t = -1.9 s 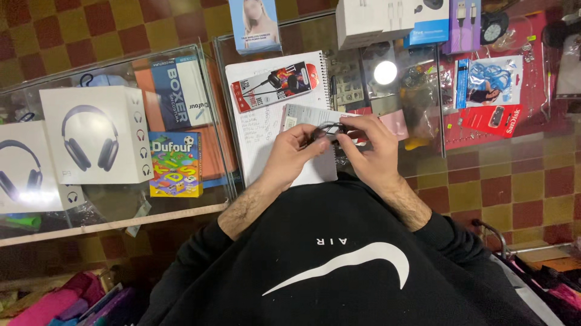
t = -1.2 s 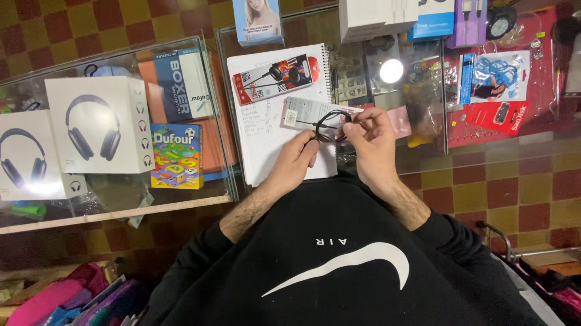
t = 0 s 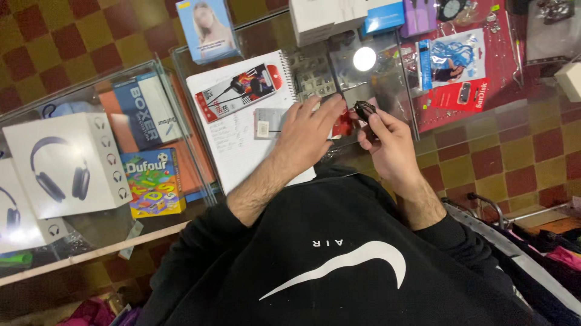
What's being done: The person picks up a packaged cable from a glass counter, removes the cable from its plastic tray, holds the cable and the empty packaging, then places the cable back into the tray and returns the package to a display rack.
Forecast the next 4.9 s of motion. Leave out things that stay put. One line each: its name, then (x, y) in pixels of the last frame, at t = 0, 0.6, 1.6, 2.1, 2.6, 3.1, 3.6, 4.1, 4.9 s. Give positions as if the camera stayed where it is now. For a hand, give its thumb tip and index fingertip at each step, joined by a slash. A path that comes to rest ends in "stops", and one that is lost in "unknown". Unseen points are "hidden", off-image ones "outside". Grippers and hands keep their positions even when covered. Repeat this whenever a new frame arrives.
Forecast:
red and white earphone box: (300, 124) (284, 152) (256, 168) (255, 170) (254, 168) (254, 165) (254, 167) (260, 169) (260, 155)
coiled black earphones: (365, 111) (307, 144) (249, 155) (267, 161) (264, 165) (254, 163) (259, 164) hidden hidden
left hand: (327, 143)/(343, 103) (291, 165)/(289, 130) (256, 169)/(254, 155) (270, 179)/(254, 157) (272, 180)/(246, 153) (272, 178)/(247, 153) (273, 180)/(248, 155) (272, 182)/(250, 155) (240, 155)/(232, 150)
right hand: (371, 113)/(363, 103) (312, 152)/(305, 127) (254, 153)/(236, 148) (290, 171)/(269, 165) (278, 175)/(257, 152) (257, 181)/(252, 151) (258, 160)/(260, 154) (262, 207)/(274, 167) (269, 151)/(276, 142)

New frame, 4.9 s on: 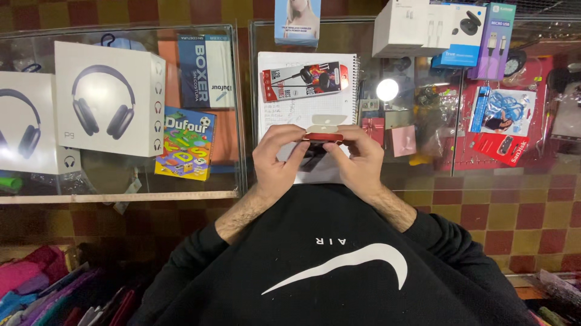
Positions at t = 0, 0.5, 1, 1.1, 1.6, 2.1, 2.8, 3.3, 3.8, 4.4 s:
red and white earphone box: (320, 145) (314, 153) (314, 157) (315, 157) (313, 159) (312, 164) (323, 159) (373, 175) (374, 174) (375, 252)
left hand: (307, 139)/(304, 132) (300, 148)/(300, 143) (304, 149)/(304, 146) (306, 150)/(306, 148) (303, 149)/(307, 142) (309, 152)/(312, 145) (323, 153)/(302, 127) (376, 161)/(376, 147) (366, 156)/(369, 145) (339, 257)/(340, 249)
right hand: (327, 144)/(336, 137) (321, 145)/(327, 140) (324, 148)/(327, 148) (324, 149)/(330, 148) (319, 152)/(326, 136) (319, 154)/(321, 147) (336, 155)/(347, 125) (385, 163)/(384, 151) (373, 201)/(383, 194) (377, 281)/(367, 283)

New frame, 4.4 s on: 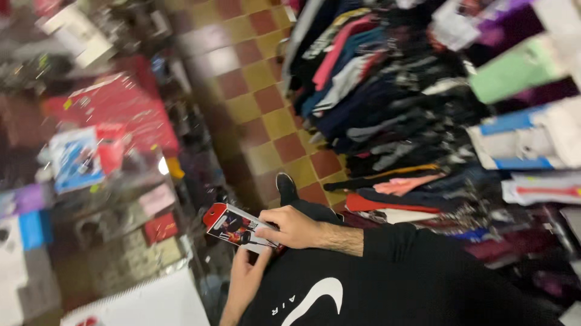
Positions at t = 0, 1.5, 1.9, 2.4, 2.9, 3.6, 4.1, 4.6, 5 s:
red and white earphone box: (241, 230) (429, 55) (427, 57) (429, 61) (441, 48) hidden hidden hidden hidden
left hand: (267, 249)/(264, 245) (393, 75)/(393, 78) (403, 63)/(392, 68) (415, 54)/(410, 58) (384, 76)/(376, 80) (290, 162)/(288, 181) (270, 247)/(273, 249) (261, 270)/(268, 268) (237, 288)/(247, 290)
right hand: (257, 231)/(268, 231) (428, 59)/(429, 64) (418, 60)/(419, 64) (410, 80)/(419, 84) (380, 109)/(381, 106) (327, 161)/(336, 167) (298, 191)/(290, 186) (239, 217)/(246, 210) (202, 308)/(213, 310)

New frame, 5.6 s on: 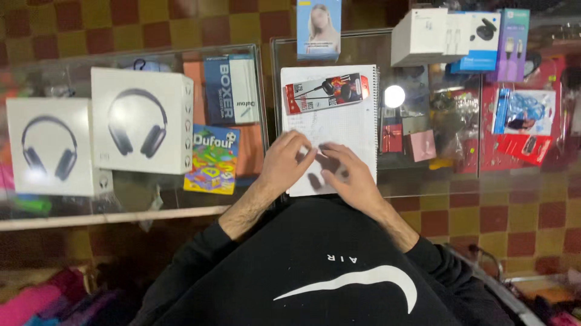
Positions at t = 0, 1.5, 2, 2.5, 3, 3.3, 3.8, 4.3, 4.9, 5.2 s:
red and white earphone box: (325, 93) (318, 149) (327, 158) (330, 160) (306, 155) (328, 164) (330, 149) (329, 162) stops
left hand: (316, 148)/(308, 150) (309, 147)/(313, 139) (320, 157)/(332, 143) (334, 168)/(334, 144) (308, 152)/(296, 124) (303, 146)/(303, 125) (328, 154)/(331, 136) (318, 167)/(326, 156) (311, 150)/(316, 157) (320, 166)/(317, 161)
right hand: (320, 172)/(321, 150) (333, 151)/(349, 134) (330, 157)/(328, 148) (328, 165)/(339, 156) (317, 181)/(309, 143) (333, 151)/(305, 160) (340, 166)/(319, 145) (328, 178)/(317, 145) (329, 178)/(321, 143) (329, 181)/(323, 142)

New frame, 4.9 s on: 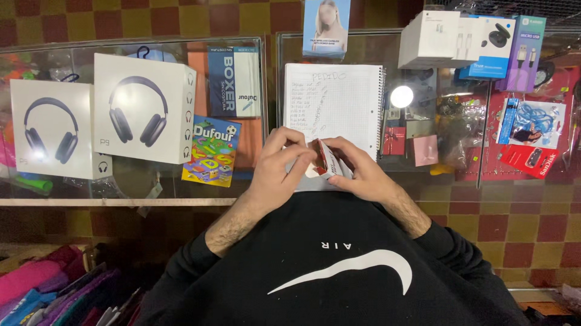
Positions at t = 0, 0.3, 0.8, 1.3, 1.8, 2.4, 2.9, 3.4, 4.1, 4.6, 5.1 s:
red and white earphone box: (329, 160) (327, 161) (325, 161) (321, 160) (347, 143) (351, 151) (348, 147) (378, 129) (353, 113) stops
coiled black earphones: hidden hidden hidden hidden hidden hidden hidden (315, 145) (316, 156) (315, 152) (307, 163)
left hand: (309, 151)/(313, 157) (317, 167)/(314, 162) (327, 178)/(318, 140) (294, 172)/(286, 146) (306, 177)/(306, 150) (348, 173)/(340, 132) (348, 168)/(342, 123) (322, 150)/(320, 121) (308, 154)/(305, 149) (309, 156)/(313, 149) (313, 156)/(306, 167)
right hand: (326, 179)/(320, 143) (326, 182)/(323, 142) (325, 185)/(321, 143) (333, 177)/(327, 141) (394, 132)/(390, 101) (343, 186)/(355, 125) (333, 182)/(352, 110) (395, 112)/(429, 100) (388, 127)/(405, 111) (324, 165)/(320, 164) (335, 160)/(330, 153)

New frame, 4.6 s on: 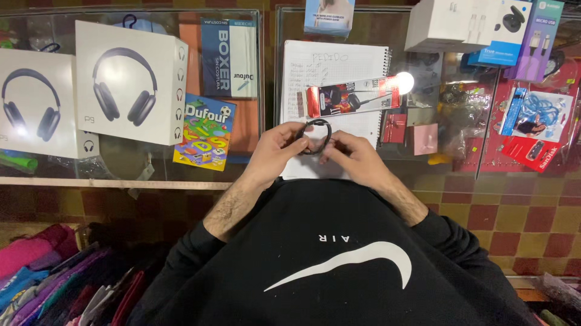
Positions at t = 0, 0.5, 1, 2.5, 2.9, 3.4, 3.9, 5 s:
coiled black earphones: (314, 137) (305, 147) (316, 156) (313, 155) (314, 156) stops
left hand: (307, 140)/(312, 133) (312, 140)/(304, 151) (308, 139)/(308, 134) (315, 136)/(319, 126) (318, 134)/(323, 125) (316, 137)/(318, 129) (318, 138)/(319, 129) (305, 150)/(299, 137)
right hand: (323, 150)/(318, 149) (334, 146)/(329, 138) (333, 146)/(332, 135) (334, 153)/(326, 143) (324, 144)/(329, 127) (324, 139)/(325, 128) (326, 139)/(330, 125) (333, 135)/(329, 125)

